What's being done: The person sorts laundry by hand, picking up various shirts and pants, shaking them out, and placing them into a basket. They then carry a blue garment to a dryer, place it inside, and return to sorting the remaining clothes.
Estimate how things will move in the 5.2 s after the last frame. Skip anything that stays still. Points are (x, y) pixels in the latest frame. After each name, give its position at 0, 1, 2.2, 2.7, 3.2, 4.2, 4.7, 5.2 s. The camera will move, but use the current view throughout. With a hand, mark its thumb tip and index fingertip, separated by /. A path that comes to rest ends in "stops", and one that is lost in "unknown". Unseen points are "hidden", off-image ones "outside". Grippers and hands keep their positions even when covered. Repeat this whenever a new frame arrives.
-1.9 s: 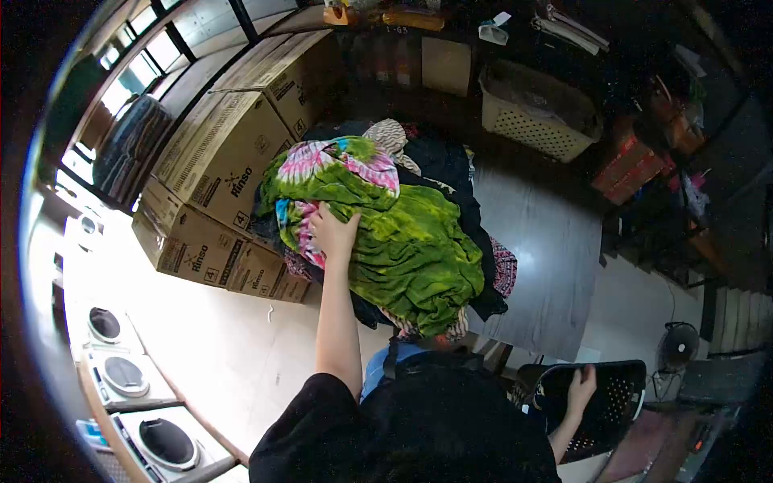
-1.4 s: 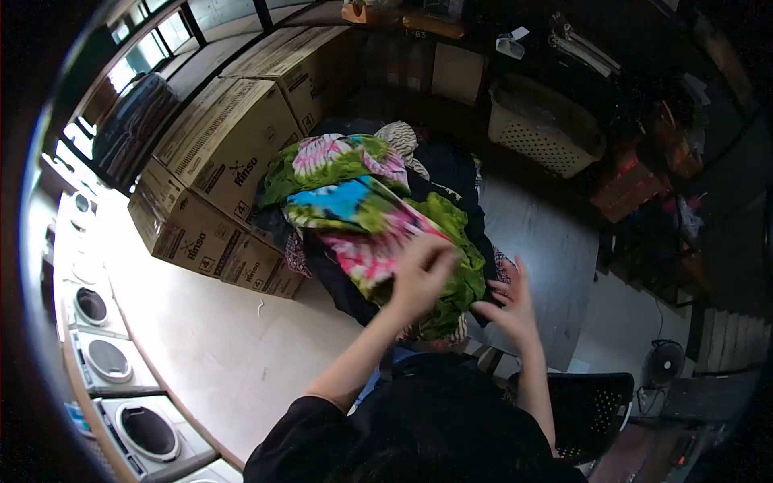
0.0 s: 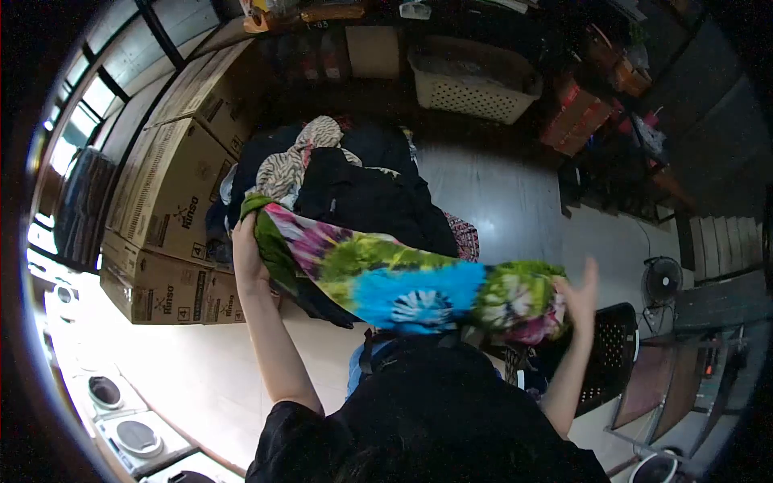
green tie-dye garment: (405, 280) (700, 313) (580, 355) (588, 360) stops
black shirt with small blue print: (366, 205) (366, 205) (366, 205) (409, 241) (417, 230) (491, 249) (578, 305) (591, 357)
left hand: (246, 208)/(261, 198) (361, 245)/(343, 214) (335, 248)/(304, 223) (410, 247)/(414, 237) (401, 192)/(395, 150) (453, 210)/(454, 213) (578, 234)/(568, 240) (565, 395)/(579, 371)

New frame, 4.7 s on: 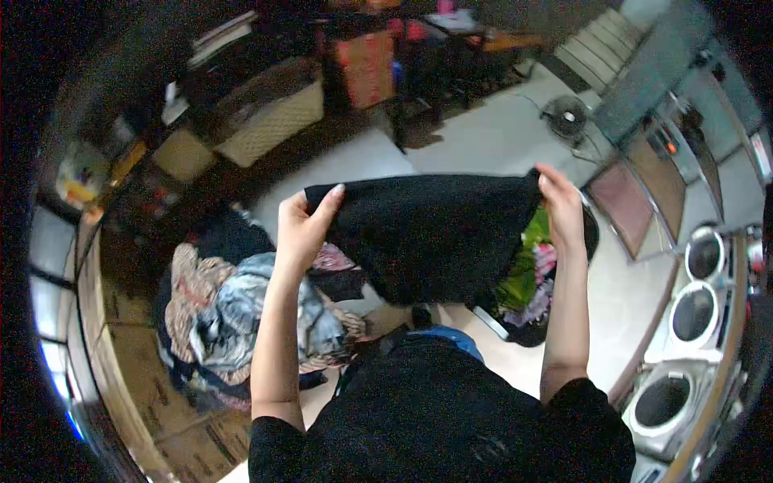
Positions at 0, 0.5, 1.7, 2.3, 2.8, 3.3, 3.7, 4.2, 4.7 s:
black shirt with small blue print: (429, 233) (532, 242) (506, 255) stops
blue-grey patterned shorts: (256, 312) (256, 312) (276, 301) (265, 265) (320, 284) (321, 290) (244, 274) (313, 301) (303, 303)
left hand: (340, 190)/(343, 201) (500, 315)/(500, 281) (285, 345)/(286, 339) (217, 347)/(218, 347) (272, 294)/(244, 289) (254, 289)/(259, 294) (168, 304)/(173, 284) (268, 342)/(266, 337) (259, 346)/(261, 343)
right hand: (545, 179)/(542, 166) (603, 225)/(606, 225) (317, 305)/(311, 294) (376, 211)/(354, 204) (406, 258)/(398, 249) (402, 272)/(402, 261) (394, 224)/(385, 213) (414, 270)/(412, 263) (346, 271)/(330, 252)

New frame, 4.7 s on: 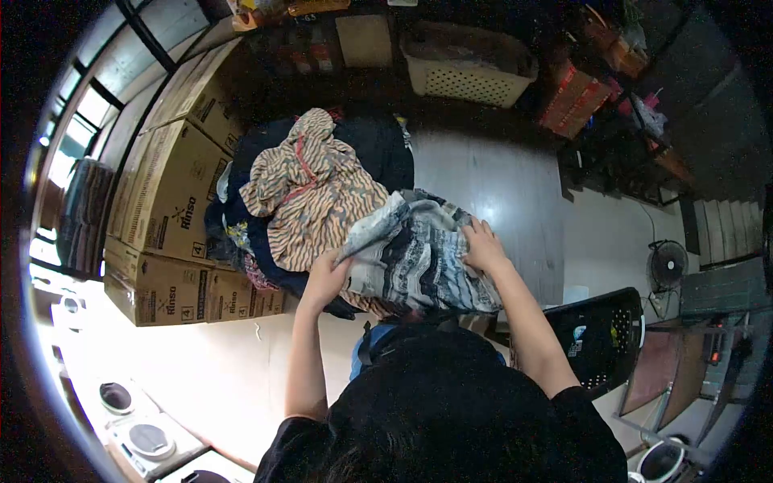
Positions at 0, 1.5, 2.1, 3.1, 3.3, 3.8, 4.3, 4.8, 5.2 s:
blue-grey patterned shorts: (417, 254) (545, 181) (504, 231) (534, 251) (534, 183) (382, 259) (378, 238) (399, 239) (555, 276)
left hand: (351, 260)/(350, 257) (424, 102)/(410, 75) (429, 113)/(422, 110) (463, 203)/(476, 186) (412, 154)/(433, 136) (364, 313)/(359, 302) (348, 261)/(347, 272) (344, 229)/(348, 241) (383, 248)/(376, 231)
right hand: (467, 256)/(467, 230) (639, 184)/(651, 178) (616, 173)/(618, 158) (564, 230)/(573, 207) (565, 223)/(576, 199) (445, 294)/(438, 286) (427, 249)/(437, 230) (385, 271)/(372, 233) (601, 260)/(588, 253)

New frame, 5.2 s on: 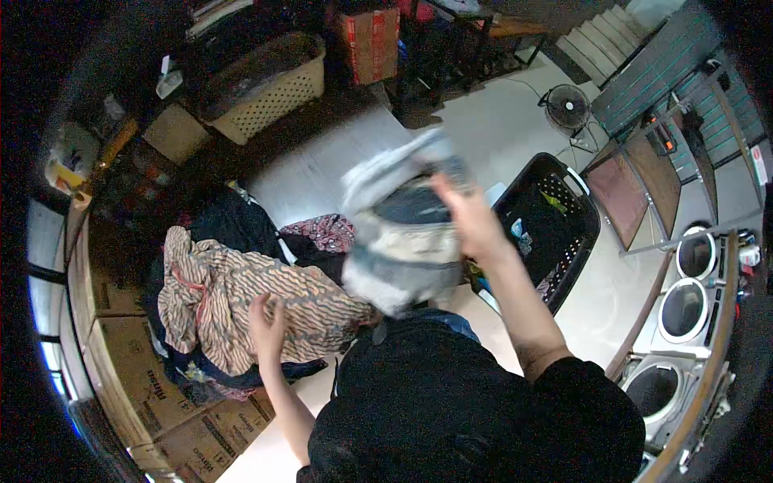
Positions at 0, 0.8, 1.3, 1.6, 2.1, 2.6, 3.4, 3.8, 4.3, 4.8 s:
blue-grey patterned shorts: (405, 227) (525, 248) stops
tan striped batik shirt: (248, 299) (225, 314) (251, 315) (279, 298) (259, 306) (168, 360) (100, 270) (196, 328) (235, 300) (267, 282)
left hand: (277, 305)/(264, 296) (290, 279)/(290, 281) (295, 295)/(271, 287) (246, 306)/(246, 313) (199, 319)/(209, 306) (123, 355)/(122, 341) unknown
right hand: (441, 175)/(434, 175) (432, 193)/(436, 182) (321, 284)/(319, 283) (361, 229)/(357, 236) (410, 221)/(370, 225) (482, 150)/(465, 114) outside (497, 226)/(476, 203) (375, 183)/(377, 156) (350, 290)/(330, 247)

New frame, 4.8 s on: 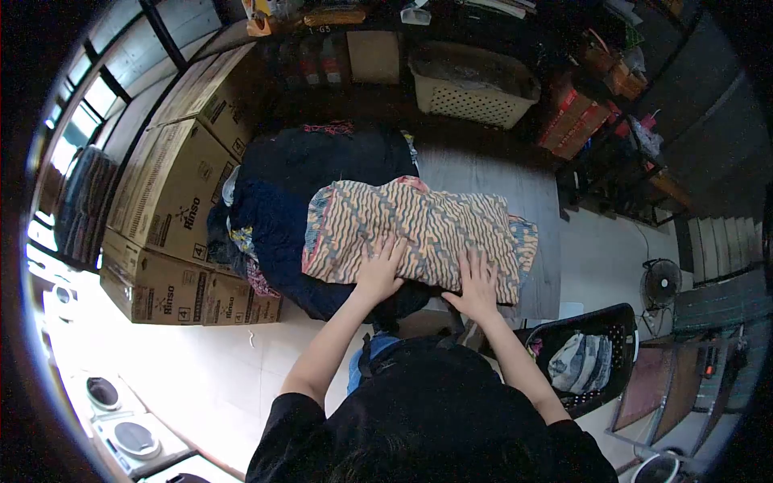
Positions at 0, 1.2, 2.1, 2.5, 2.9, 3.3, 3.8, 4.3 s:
tan striped batik shirt: (417, 238) (664, 314) (578, 362) stops
navy blue garment: (275, 242) (275, 242) (275, 242) (296, 246) (312, 255) (371, 264) (385, 267) (375, 271)
left hand: (399, 278)/(403, 241) (404, 269)/(397, 246) (380, 253)/(373, 227) (312, 238)/(297, 239) (346, 227)/(344, 235) (453, 316)/(451, 310) (388, 254)/(372, 230) (457, 306)/(457, 290)
right hand: (447, 294)/(464, 253) (662, 336)/(679, 316) (550, 331)/(553, 331) (549, 287)/(550, 286) (505, 273)/(503, 270) (438, 278)/(437, 277) (448, 288)/(450, 285) (441, 302)/(439, 277)

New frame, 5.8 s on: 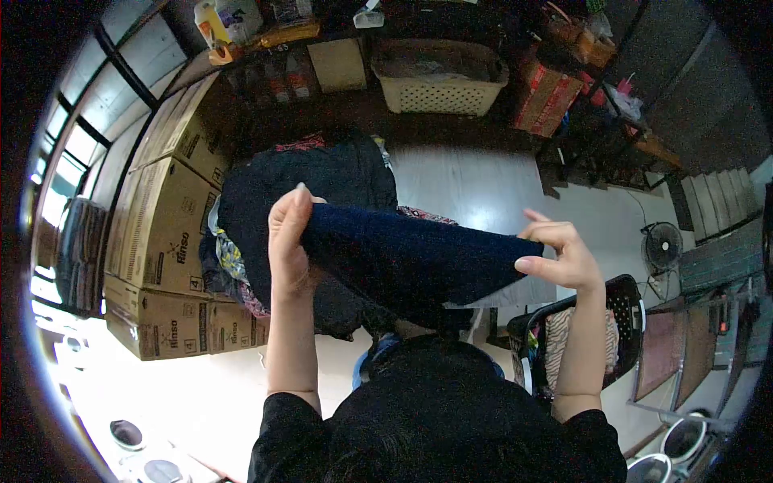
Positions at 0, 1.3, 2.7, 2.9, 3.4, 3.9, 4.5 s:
navy blue garment: (411, 256) (477, 255) (472, 266) (468, 276) (403, 254) (453, 339) (409, 479)
left hand: (299, 189)/(319, 209) (391, 222)/(376, 208) (505, 299)/(486, 249) (478, 295)/(482, 267) (396, 256)/(407, 228) (455, 348)/(445, 341) outside
right hand: (519, 268)/(531, 258) (601, 226)/(609, 214) (512, 332)/(500, 232) (520, 299)/(510, 221) (406, 275)/(415, 257) (426, 357)/(440, 338) (399, 455)/(416, 451)

